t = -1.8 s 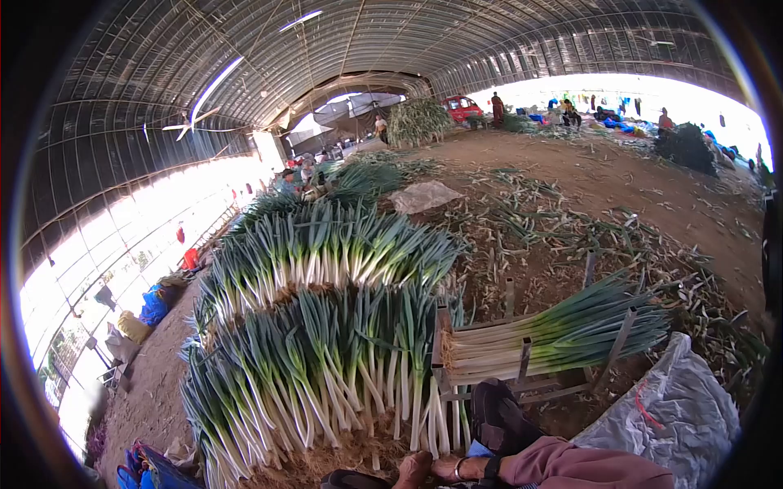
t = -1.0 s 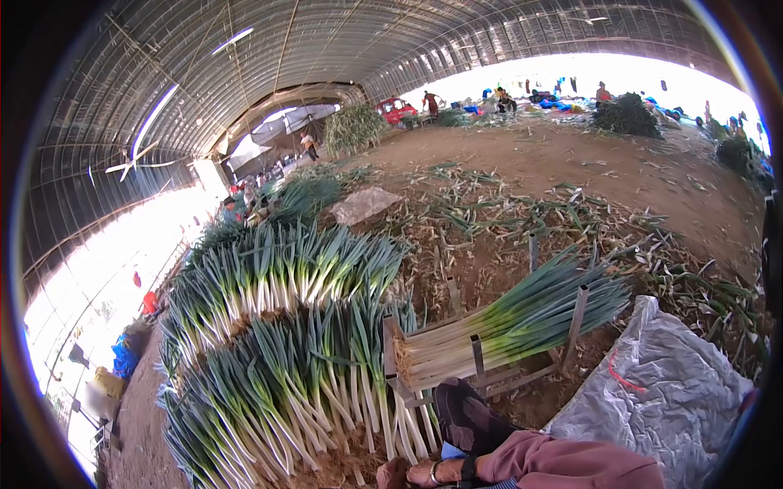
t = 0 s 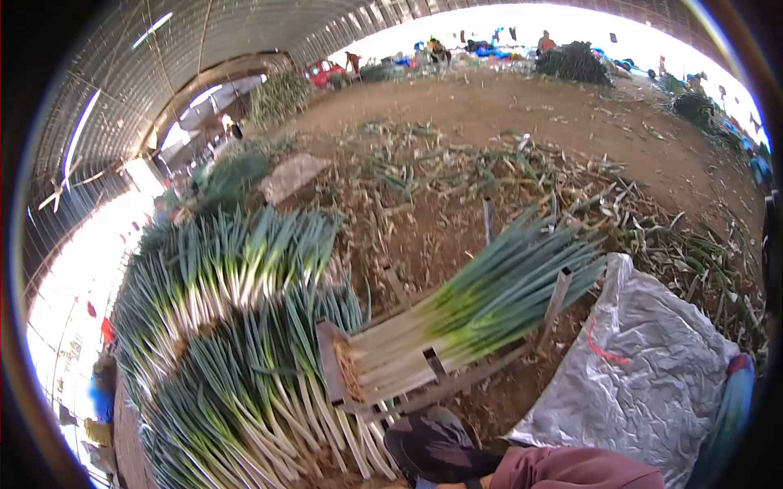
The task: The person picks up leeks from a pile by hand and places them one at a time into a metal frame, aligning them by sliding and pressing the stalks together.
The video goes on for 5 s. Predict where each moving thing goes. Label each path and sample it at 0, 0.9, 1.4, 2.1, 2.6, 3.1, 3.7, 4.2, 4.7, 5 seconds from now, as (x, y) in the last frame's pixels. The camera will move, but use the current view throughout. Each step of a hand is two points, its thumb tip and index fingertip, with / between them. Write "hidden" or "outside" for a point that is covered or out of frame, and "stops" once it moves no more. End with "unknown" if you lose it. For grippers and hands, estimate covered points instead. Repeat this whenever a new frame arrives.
thick leek with long white stalk: hidden hidden hidden hidden hidden (309, 435) (360, 403) (326, 412) (323, 448) (301, 468)
leek with long white stalk: hidden hidden hidden hidden (336, 399) (336, 399) (338, 405) (321, 412) (320, 448) (299, 457)

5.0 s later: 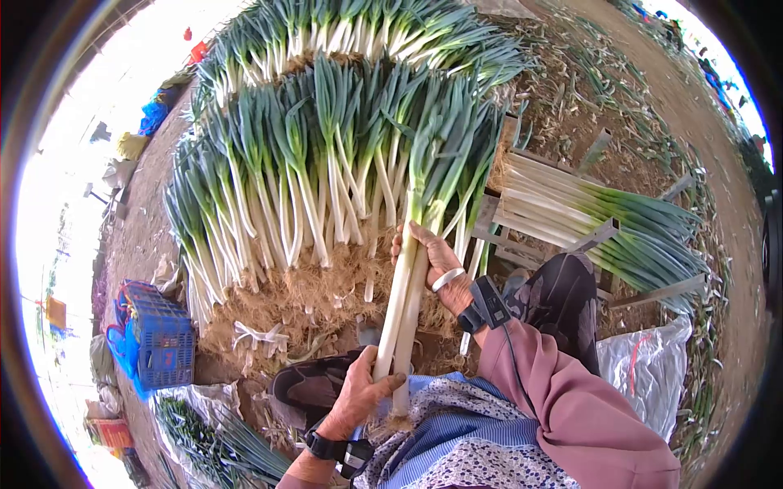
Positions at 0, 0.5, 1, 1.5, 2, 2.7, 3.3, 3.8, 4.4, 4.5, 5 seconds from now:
thick leek with long white stalk: (427, 232) (460, 194) (644, 176) (600, 200) (593, 198) (588, 195) stops
leek with long white stalk: (414, 220) (381, 205) (388, 244) (391, 243) (390, 243) (387, 255) (381, 250) (346, 280) (268, 430) (269, 462) (302, 483)
left hand: (407, 375)/(392, 359) (405, 356)/(406, 343) (416, 339)/(412, 341) (434, 338)/(431, 338) (439, 335)/(435, 338) (438, 339)/(434, 340) (405, 328)/(409, 328) (349, 450)/(367, 430) (287, 488)/(280, 487) outside (260, 484)/(254, 485)
right hand: (411, 222)/(402, 231) (439, 177)/(436, 184) (663, 166)/(656, 167) (599, 201)/(598, 201) (595, 208)/(586, 194) (585, 214)/(576, 202) (612, 187)/(609, 179) (384, 289)/(376, 295) (262, 467)/(247, 448) (275, 409)/(272, 398) (441, 270)/(441, 269)

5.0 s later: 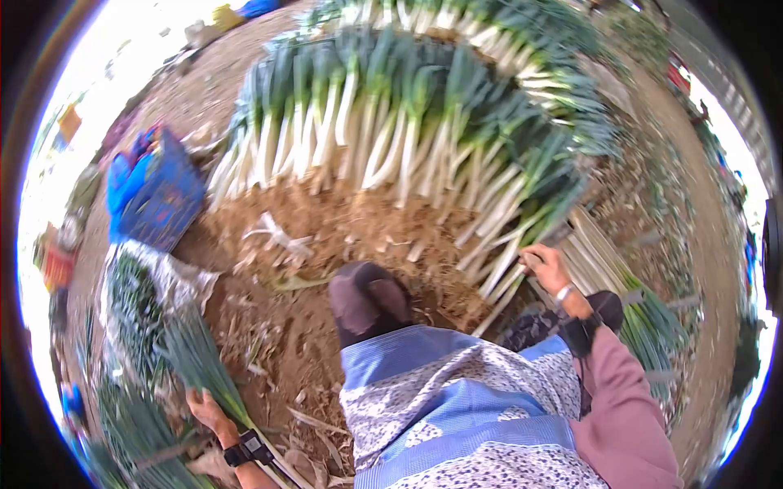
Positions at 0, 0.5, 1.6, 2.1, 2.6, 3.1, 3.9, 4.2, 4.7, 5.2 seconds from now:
leek with long white stalk: (235, 410) (212, 370) (212, 370) (212, 370) (212, 370) hidden hidden hidden hidden hidden
bunch of long leeks: hidden (486, 104) (452, 88) (441, 92) (448, 73) (479, 64) (524, 121) (530, 140) (572, 166) (648, 210)
left hand: (204, 391)/(193, 388) (442, 165)/(442, 160) (486, 223)/(487, 214) (482, 223)/(479, 217) (480, 213)/(481, 205) (462, 197)/(454, 197) (461, 238)/(462, 238) (468, 254)/(470, 258) (492, 299)/(481, 307) (445, 438)/(440, 402)
right hand: (525, 255)/(522, 256) (525, 266)/(521, 271) (440, 175)/(454, 171) (428, 187)/(444, 184) (423, 150)/(422, 156) (459, 182)/(457, 192) (487, 233)/(476, 239) (477, 230)/(476, 235) (484, 226)/(472, 229) (606, 172)/(571, 155)

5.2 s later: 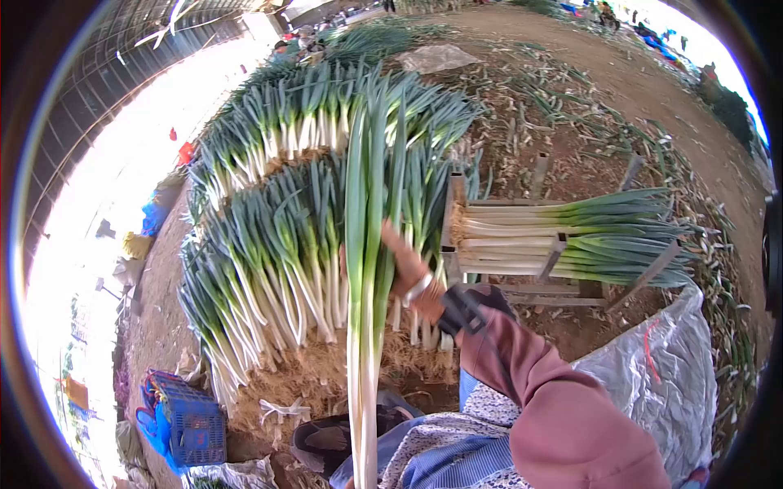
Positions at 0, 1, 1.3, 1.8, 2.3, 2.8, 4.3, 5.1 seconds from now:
bunch of long leeks: (367, 287) (566, 218) (559, 219) (548, 219) stops
left hand: outside/(377, 485) (468, 229)/(477, 212) (471, 218)/(476, 210) (477, 236)/(477, 214) (472, 208)/(466, 184) (357, 354)/(353, 347) (415, 342)/(417, 330) (425, 330)/(428, 316)
right hand: (386, 225)/(362, 232) (640, 208)/(639, 213) (628, 213)/(627, 220) (546, 224)/(550, 214) (545, 221)/(546, 206) (468, 183)/(467, 178) (543, 223)/(543, 212) (549, 207)/(548, 197)

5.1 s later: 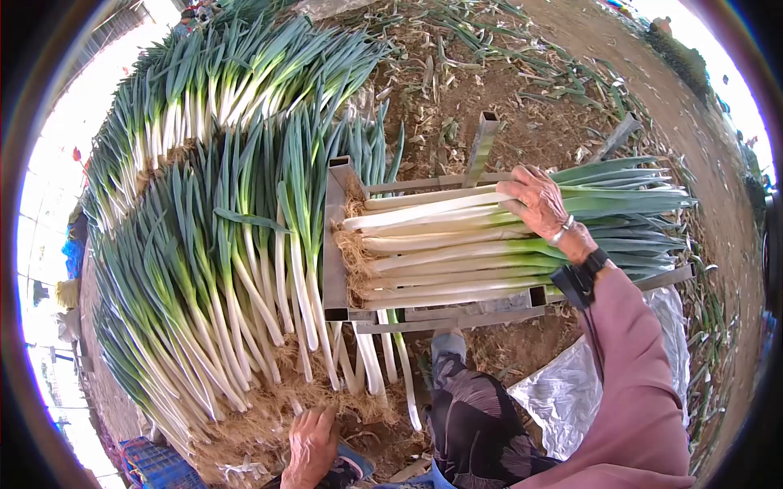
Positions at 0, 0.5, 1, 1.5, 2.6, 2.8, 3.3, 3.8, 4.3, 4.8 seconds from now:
slender leek: (514, 196) (526, 185) (139, 250) (132, 348) outside outside outside outside (169, 449) (169, 449)
left hand: (335, 430)/(334, 410) (420, 263)/(405, 247) (169, 394)/(174, 398) (176, 462)/(182, 469) outside outside outside outside outside (250, 472)/(239, 459)
right hand: (504, 206)/(502, 191) (522, 211)/(510, 194) (472, 225)/(467, 212) (462, 223)/(461, 217) (428, 314)/(419, 270) (361, 335)/(370, 317) (312, 471)/(332, 452) outside outside/(295, 479) (353, 383)/(356, 379)

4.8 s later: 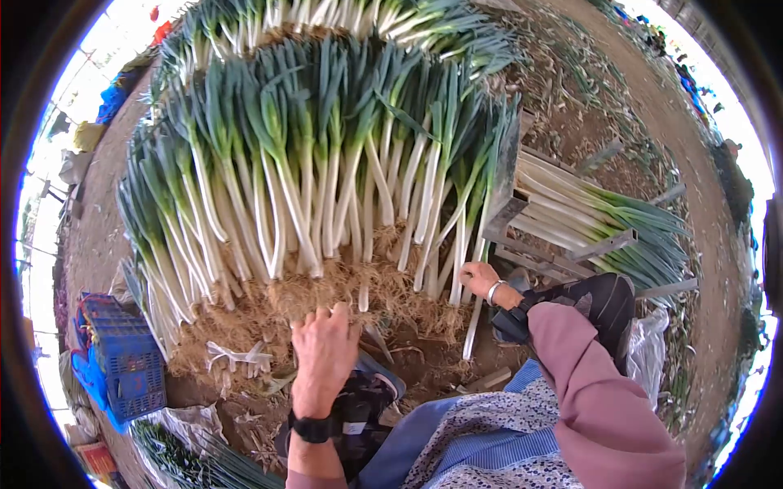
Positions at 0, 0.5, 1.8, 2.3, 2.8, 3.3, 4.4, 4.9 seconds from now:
thin leek: (462, 226) (463, 221) (194, 188) (105, 286) hidden hidden hidden hidden
small bunch of leeks: (477, 214) (477, 214) (477, 214) (477, 214) (477, 214) (470, 218) (466, 237) (481, 330)
left hand: (353, 330)/(340, 311) (370, 312)/(358, 287) (255, 304)/(243, 287) (125, 309)/(120, 304) (439, 346)/(437, 323) (443, 326)/(439, 312) (441, 356)/(414, 326) outside/(418, 425)
right hand: (460, 278)/(461, 277) (458, 243)/(459, 243) (300, 263)/(282, 224) (440, 255)/(435, 257) (489, 277)/(492, 272) (449, 264)/(479, 250) (414, 320)/(430, 308) (461, 301)/(431, 302)

